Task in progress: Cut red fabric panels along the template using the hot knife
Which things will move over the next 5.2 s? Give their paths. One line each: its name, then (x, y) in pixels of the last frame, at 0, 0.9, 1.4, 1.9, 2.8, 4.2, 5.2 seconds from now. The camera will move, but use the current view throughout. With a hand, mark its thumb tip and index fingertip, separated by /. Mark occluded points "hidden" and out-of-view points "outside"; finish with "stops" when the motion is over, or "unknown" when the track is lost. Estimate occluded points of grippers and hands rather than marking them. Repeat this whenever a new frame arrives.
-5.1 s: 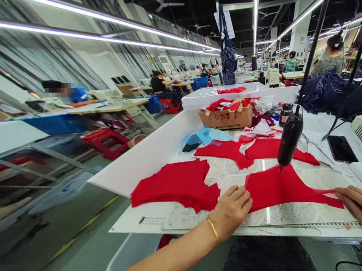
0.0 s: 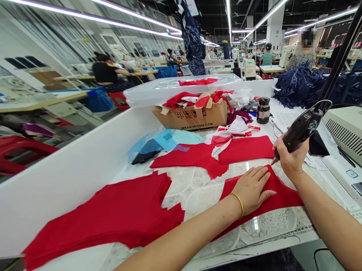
black hot knife: (300, 132) (300, 130) (299, 129) (305, 130) (234, 201) (206, 225) (236, 160)
left hand: (276, 192)/(271, 175) (279, 197)/(272, 174) (279, 199)/(273, 175) (269, 209)/(267, 183) (200, 238)/(220, 225) (199, 244)/(215, 229) (260, 266)/(247, 210)

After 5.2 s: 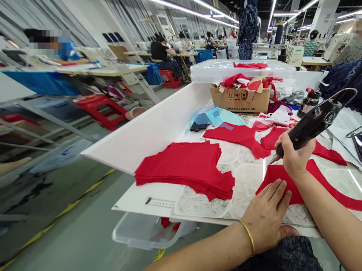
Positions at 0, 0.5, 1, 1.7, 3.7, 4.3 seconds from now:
black hot knife: (309, 141) (310, 130) (312, 136) (306, 145) (338, 129) (361, 127)
left hand: (304, 240)/(290, 193) (306, 240)/(293, 190) (307, 240)/(292, 191) (309, 238)/(296, 190) (299, 215)/(287, 180) (295, 202)/(287, 178)

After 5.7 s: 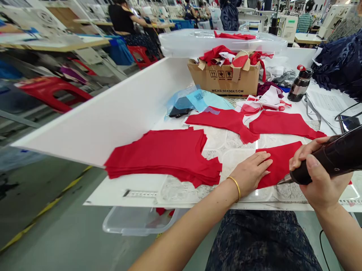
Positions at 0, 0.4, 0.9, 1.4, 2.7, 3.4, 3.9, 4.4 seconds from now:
black hot knife: (334, 157) (351, 157) outside outside hidden outside outside outside
left hand: (269, 170)/(273, 164) (275, 174)/(283, 168) (278, 174)/(285, 165) (276, 174)/(288, 166) (303, 181)/(310, 172) (315, 200)/(318, 175) (312, 195)/(317, 172) (261, 168)/(261, 158)
right hand: (304, 155)/(316, 140) (317, 152)/(332, 140) (322, 149)/(336, 140) (320, 150)/(337, 142) unknown

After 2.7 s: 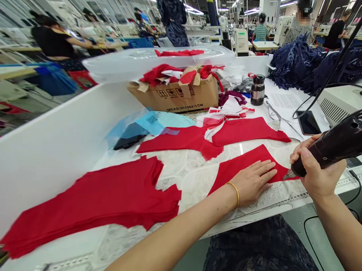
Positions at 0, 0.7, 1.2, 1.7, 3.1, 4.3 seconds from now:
black hot knife: hidden (352, 145) outside outside (230, 122) (230, 122)
red fabric panel: (246, 167) (246, 167) (246, 167) (248, 174) (168, 197) (123, 176)
left hand: (271, 185)/(278, 174) (284, 202)/(285, 175) (280, 197)/(282, 171) (222, 186)/(224, 173) (142, 159)/(143, 151) (197, 165)/(202, 167)

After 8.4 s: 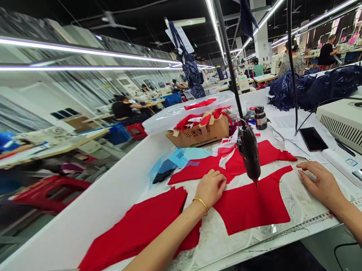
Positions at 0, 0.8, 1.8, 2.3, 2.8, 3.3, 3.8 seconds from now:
left hand: (224, 179)/(225, 184) (218, 173)/(219, 174) (208, 176)/(209, 169) (213, 181)/(210, 176) (212, 179)/(209, 175) (214, 178)/(211, 173) (210, 175)/(208, 170)
right hand: (302, 170)/(297, 168) (231, 179)/(228, 175) (219, 165)/(220, 168) (234, 171)/(229, 175) (218, 172)/(208, 174) (219, 177)/(209, 176) (209, 170)/(209, 174)

